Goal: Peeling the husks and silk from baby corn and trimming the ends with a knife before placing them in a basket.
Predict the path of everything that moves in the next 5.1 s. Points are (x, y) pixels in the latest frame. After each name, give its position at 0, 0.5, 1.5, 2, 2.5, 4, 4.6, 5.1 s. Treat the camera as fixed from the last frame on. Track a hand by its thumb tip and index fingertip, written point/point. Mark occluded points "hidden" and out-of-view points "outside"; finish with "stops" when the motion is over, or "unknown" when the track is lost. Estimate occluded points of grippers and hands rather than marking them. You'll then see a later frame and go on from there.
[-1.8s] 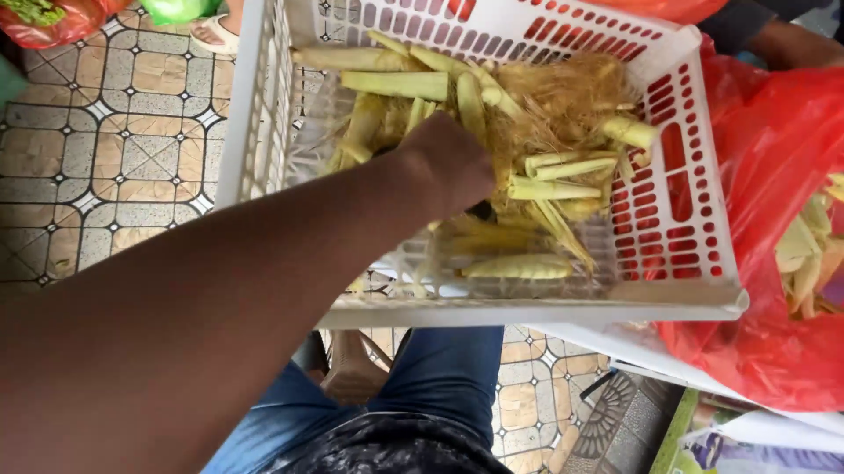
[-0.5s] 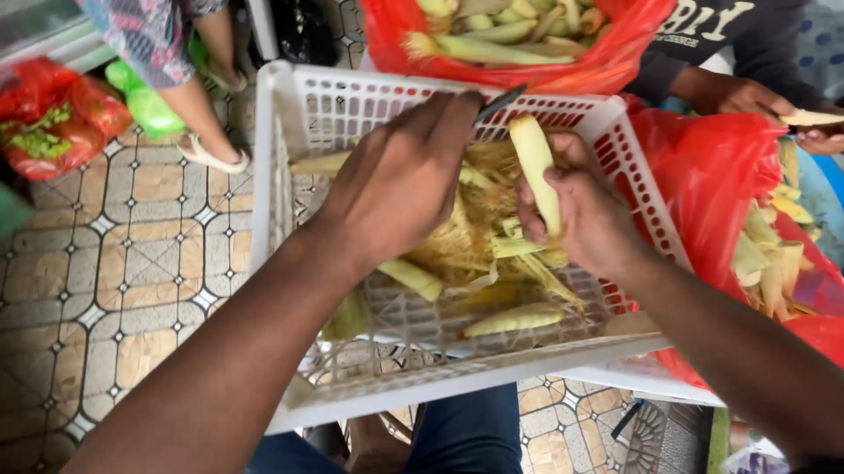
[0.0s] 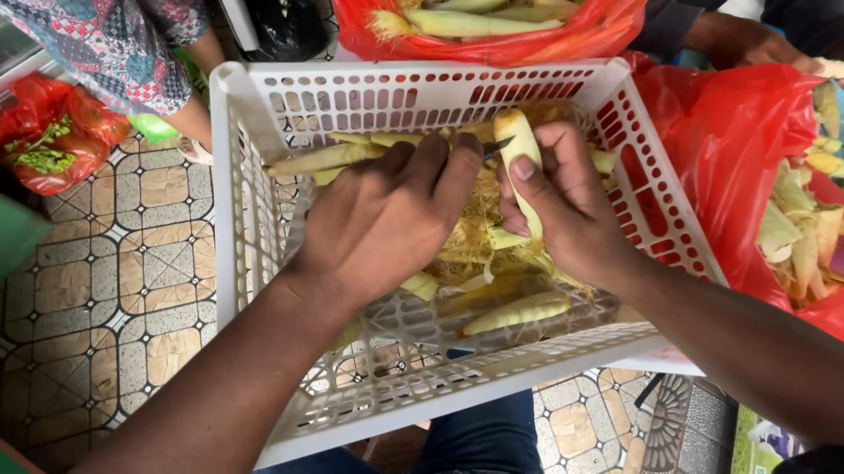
black-handled knife: (488, 150) (487, 155) (461, 178) (483, 172) (453, 187) (487, 179) (480, 161) (476, 170)
baby corn ear: (524, 169) (526, 177) (530, 194) (544, 194) (528, 202) (550, 175) (556, 156) (548, 153)
left hand: (458, 157)/(463, 136) (461, 157)/(459, 149) (470, 165)/(474, 169) (480, 174)/(464, 164) (480, 172)/(470, 173) (494, 198)/(494, 186) (487, 193)/(491, 175) (488, 186)/(490, 175)
right hand: (518, 168)/(521, 166) (523, 175)/(530, 173) (531, 191)/(527, 179) (560, 182)/(534, 170) (526, 204)/(527, 183) (575, 168)/(558, 127) (555, 180)/(558, 111) (557, 173)/(559, 140)

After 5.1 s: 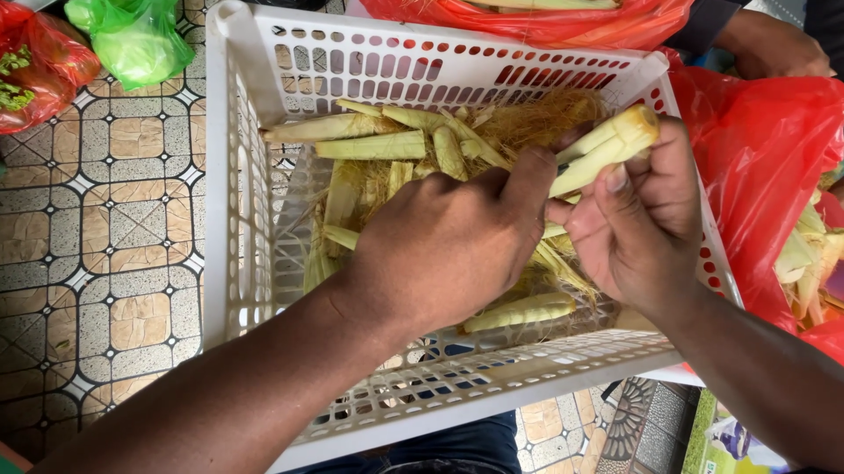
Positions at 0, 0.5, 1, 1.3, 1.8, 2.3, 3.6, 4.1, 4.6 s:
black-handled knife: (558, 170) (517, 192) (397, 269) stops
baby corn ear: (600, 153) (616, 142) (536, 190) (531, 184) (539, 189) (541, 159) (514, 193) (510, 202) (493, 218)
left hand: (536, 185)/(537, 172) (503, 224)/(489, 206) (541, 197)/(537, 183) (523, 195)/(513, 205) (514, 180)/(495, 198) (502, 158)/(479, 181) (471, 184)/(492, 158) (487, 201)/(515, 170) (498, 224)/(504, 228)
right hand: (607, 176)/(614, 140) (656, 151)/(657, 108) (568, 178)/(542, 138) (549, 196)/(546, 161) (566, 178)/(551, 139) (535, 187)/(518, 142) (504, 235)/(519, 256) (496, 250)/(504, 259) (482, 257)/(481, 261)

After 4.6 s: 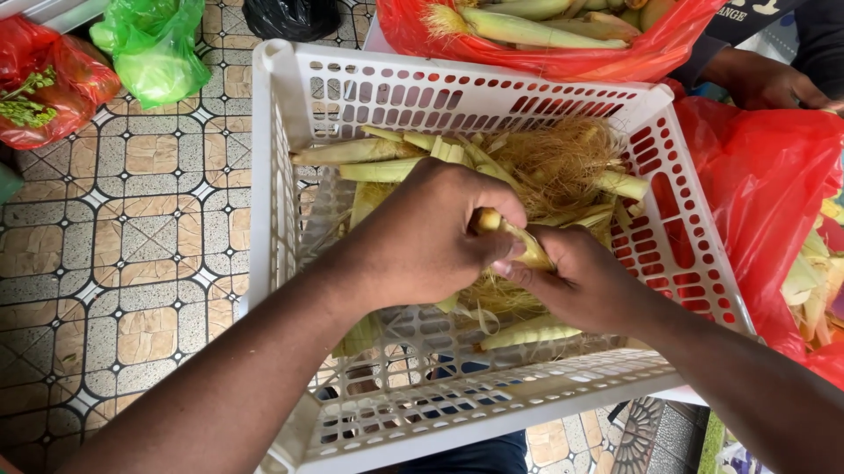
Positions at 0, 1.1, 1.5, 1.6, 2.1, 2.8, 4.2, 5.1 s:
baby corn ear: (514, 240) (508, 235) (494, 209) (498, 193) (492, 202) (523, 181) (508, 168) (499, 171)
clump of corn silk and husks: (554, 169) (554, 169) (554, 169) (554, 169) (554, 169) (554, 169) (554, 169) (543, 198)
left hand: (522, 246)/(528, 250) (514, 231)/(516, 229) (477, 209)/(491, 196) (474, 198)/(482, 183) (501, 203)/(497, 185) (514, 185)/(522, 168) (481, 182)/(479, 170) (428, 216)/(457, 182)
right hand: (502, 276)/(500, 280) (510, 268)/(516, 272) (532, 256)/(538, 269) (533, 272)/(542, 274) (514, 233)/(496, 208) (533, 204)/(542, 217) (551, 246)/(550, 146) (572, 171)/(556, 157)

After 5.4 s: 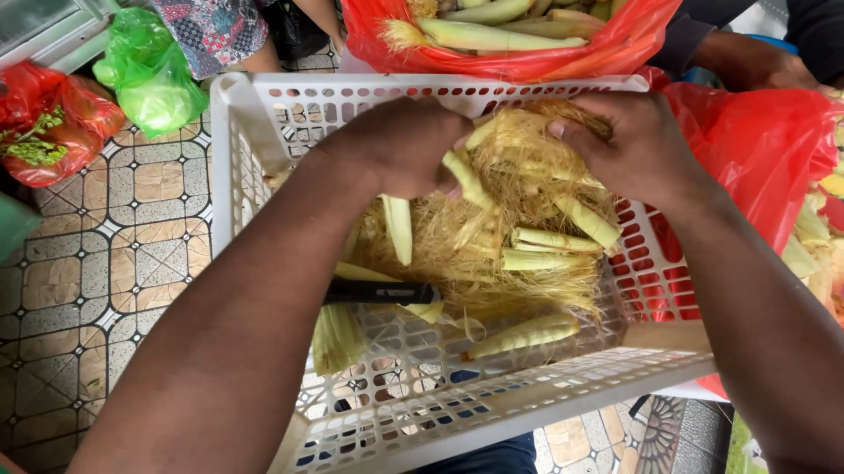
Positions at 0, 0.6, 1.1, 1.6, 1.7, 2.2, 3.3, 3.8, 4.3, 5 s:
black-handled knife: (380, 291) (380, 291) (380, 291) (430, 254) (462, 211) (496, 147) (468, 152) (466, 154) stops
baby corn ear: (464, 178) (459, 87) (548, 116) (529, 160) (523, 164) (539, 165) (552, 164) (546, 174) (547, 174) (547, 183)
clump of corn silk and husks: (525, 171) (477, 212) (489, 274) stops
left hand: (452, 195)/(457, 168) (516, 79)/(446, 84) (469, 210)/(452, 174) (428, 271)/(399, 287) (460, 231)/(440, 242) (491, 193)/(502, 134) (461, 162)/(484, 147) (466, 159)/(478, 154) (470, 160)/(482, 159) (475, 164)/(481, 167)
right hand: (552, 131)/(552, 112) (525, 172)/(493, 140) (519, 154)/(524, 106) (534, 146)/(504, 136) (532, 150)/(500, 138) (557, 145)/(515, 147) (556, 165)/(541, 154) (558, 161)/(542, 154) (537, 173)/(537, 162) (558, 172)/(523, 167)

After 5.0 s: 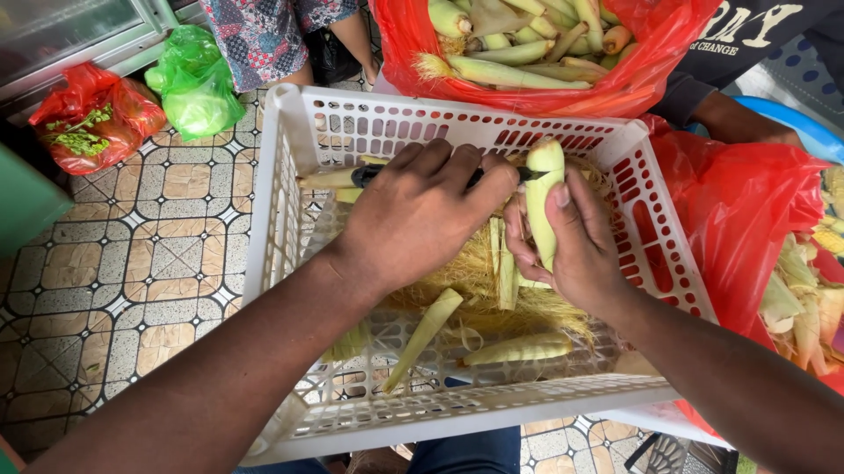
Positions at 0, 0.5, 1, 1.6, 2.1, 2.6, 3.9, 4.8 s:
black-handled knife: (475, 175) (474, 177) (468, 172) (531, 176) (525, 178) (517, 181) (520, 210) hidden
baby corn ear: (543, 200) (539, 202) (538, 199) (555, 172) (550, 174) (543, 171) (581, 158) (525, 178)
left hand: (483, 179)/(487, 181) (488, 178)/(487, 177) (479, 179)/(482, 174) (522, 202)/(520, 176) (517, 204)/(510, 178) (502, 208)/(506, 171) (504, 231)/(506, 208) (520, 220)/(518, 189)
right hand: (552, 191)/(524, 185) (550, 193)/(522, 196) (563, 183)/(515, 197) (573, 175)/(550, 140) (564, 179)/(542, 139) (559, 179)/(528, 155) (603, 168)/(584, 138) (551, 188)/(516, 159)

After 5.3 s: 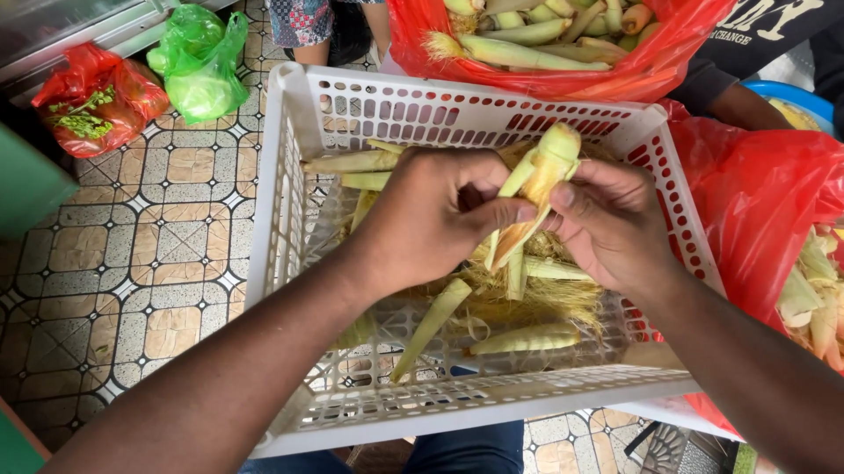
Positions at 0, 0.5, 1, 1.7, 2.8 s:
baby corn ear: (535, 191) (530, 197) (555, 164) (554, 168) (494, 120)
left hand: (527, 215)/(510, 220) (496, 196)/(505, 191) (532, 244)/(538, 132) (472, 227)/(490, 225) (489, 162)/(506, 161)
right hand: (556, 199)/(542, 181) (545, 183)/(535, 165) (593, 159)/(581, 125) (584, 163)/(574, 129) (536, 265)/(516, 204)

